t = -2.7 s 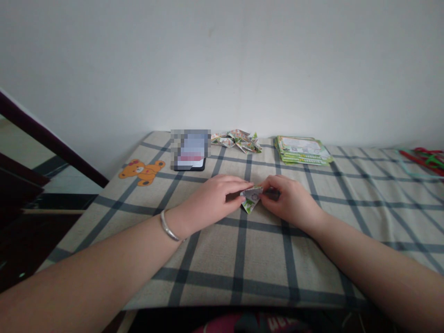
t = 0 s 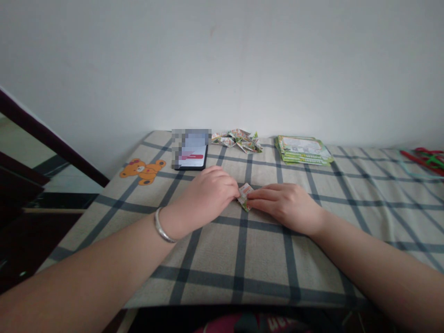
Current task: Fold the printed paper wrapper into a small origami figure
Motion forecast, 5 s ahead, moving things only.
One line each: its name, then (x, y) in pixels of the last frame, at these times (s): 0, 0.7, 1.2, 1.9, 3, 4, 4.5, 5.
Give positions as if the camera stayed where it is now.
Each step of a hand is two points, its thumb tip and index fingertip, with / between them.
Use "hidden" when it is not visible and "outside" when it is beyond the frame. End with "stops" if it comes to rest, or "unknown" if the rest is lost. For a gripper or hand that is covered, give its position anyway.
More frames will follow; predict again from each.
small folded printed paper: (246, 196) (246, 196) (247, 196) (247, 197) (248, 197) (250, 193) (253, 189) (254, 190)
right hand: (257, 208)/(247, 205) (260, 207)/(253, 208) (264, 205)/(256, 207) (259, 202)/(247, 192) (255, 210)/(247, 196) (262, 198)/(256, 194) (263, 193)/(267, 197) (258, 196)/(268, 203)

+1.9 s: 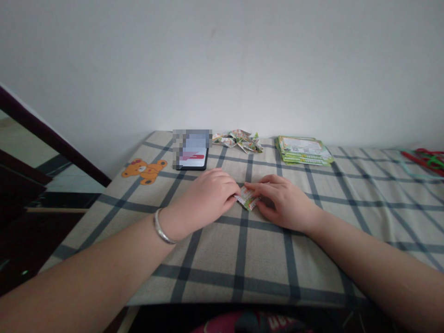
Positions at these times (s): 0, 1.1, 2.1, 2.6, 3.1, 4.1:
small folded printed paper: (247, 197) (248, 197) (250, 193) stops
left hand: (238, 198)/(238, 198) (239, 191)/(239, 192) (240, 188)/(242, 190) (242, 190)/(243, 191) (246, 192)/(243, 191) (240, 189)/(238, 190)
right hand: (259, 202)/(247, 192) (256, 210)/(247, 196) (262, 198)/(256, 194) (264, 193)/(267, 197) (258, 196)/(268, 203) (260, 197)/(266, 204)

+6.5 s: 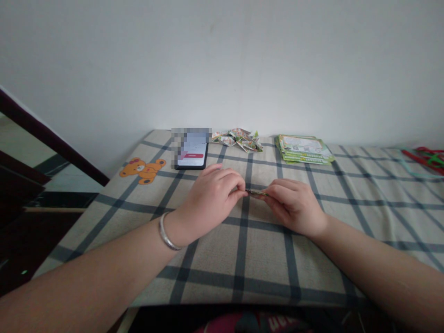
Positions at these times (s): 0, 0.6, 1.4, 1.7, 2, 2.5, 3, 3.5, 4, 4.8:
small folded printed paper: (255, 192) (256, 191) (256, 190) (256, 190) (253, 189) (250, 195) stops
left hand: (244, 192)/(241, 193) (248, 193)/(245, 190) (246, 186)/(247, 192) (245, 190)/(244, 191) (243, 189)/(241, 191) (241, 199)/(245, 198) (240, 201)/(241, 201) (241, 202)/(233, 200) (239, 197)/(231, 203) (237, 196)/(230, 201)
right hand: (265, 197)/(266, 203) (264, 196)/(268, 202) (264, 192)/(270, 201) (260, 195)/(265, 197) (263, 193)/(259, 191) (261, 201)/(254, 201) (260, 202)/(253, 203) (258, 203)/(258, 203) (258, 200)/(258, 200) (258, 196)/(262, 203)

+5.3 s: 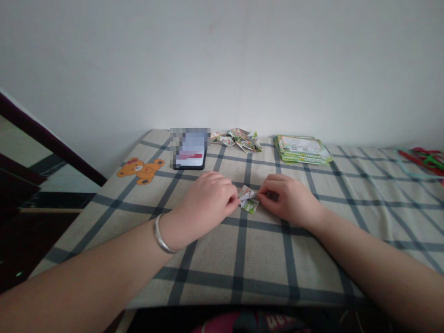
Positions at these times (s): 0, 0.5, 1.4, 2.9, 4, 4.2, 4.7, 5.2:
left hand: (238, 199)/(231, 204) (241, 195)/(234, 203) (243, 197)/(235, 203) (245, 204)/(243, 203) (240, 208)/(242, 207) (238, 209)/(243, 207) (235, 209)/(243, 206) (234, 209)/(239, 209)
right hand: (262, 196)/(263, 200) (259, 194)/(262, 198) (256, 196)/(256, 194) (255, 202)/(255, 205) (259, 204)/(253, 208) (262, 206)/(255, 207) (268, 203)/(261, 205) (270, 205)/(264, 208)

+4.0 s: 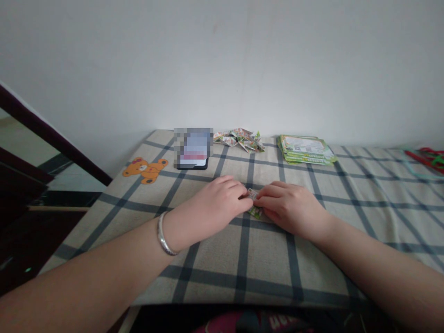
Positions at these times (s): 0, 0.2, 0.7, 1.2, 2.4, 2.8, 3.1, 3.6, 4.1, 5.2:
small folded printed paper: (254, 205) (253, 204) (256, 203) (254, 203) (252, 204) (251, 206) (252, 205) (257, 193) (250, 197) (253, 202)
left hand: (243, 207)/(245, 206) (241, 209)/(246, 207) (238, 209)/(246, 206) (237, 209)/(242, 209) (246, 201)/(250, 188) (247, 199)/(244, 193) (247, 198)/(244, 194) (248, 191)/(245, 190) (240, 190)/(242, 189) (247, 208)/(245, 204)
right hand: (262, 204)/(256, 207) (264, 205)/(258, 207) (271, 203)/(264, 205) (272, 205)/(267, 207) (263, 199)/(259, 197) (260, 198)/(255, 194) (261, 198)/(258, 195) (264, 200)/(260, 197) (266, 212)/(257, 205) (266, 207)/(258, 200)

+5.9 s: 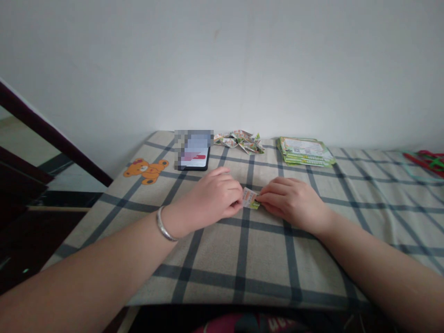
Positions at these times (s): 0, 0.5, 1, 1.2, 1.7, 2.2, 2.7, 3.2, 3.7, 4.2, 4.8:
right hand: (262, 204)/(257, 202) (265, 200)/(263, 203) (261, 197)/(264, 201) (260, 196)/(263, 200) (260, 204)/(257, 206) (256, 203)/(258, 209) (259, 206)/(264, 210) (260, 202)/(266, 208) (256, 196)/(267, 205) (255, 200)/(256, 202) (257, 203)/(252, 202)

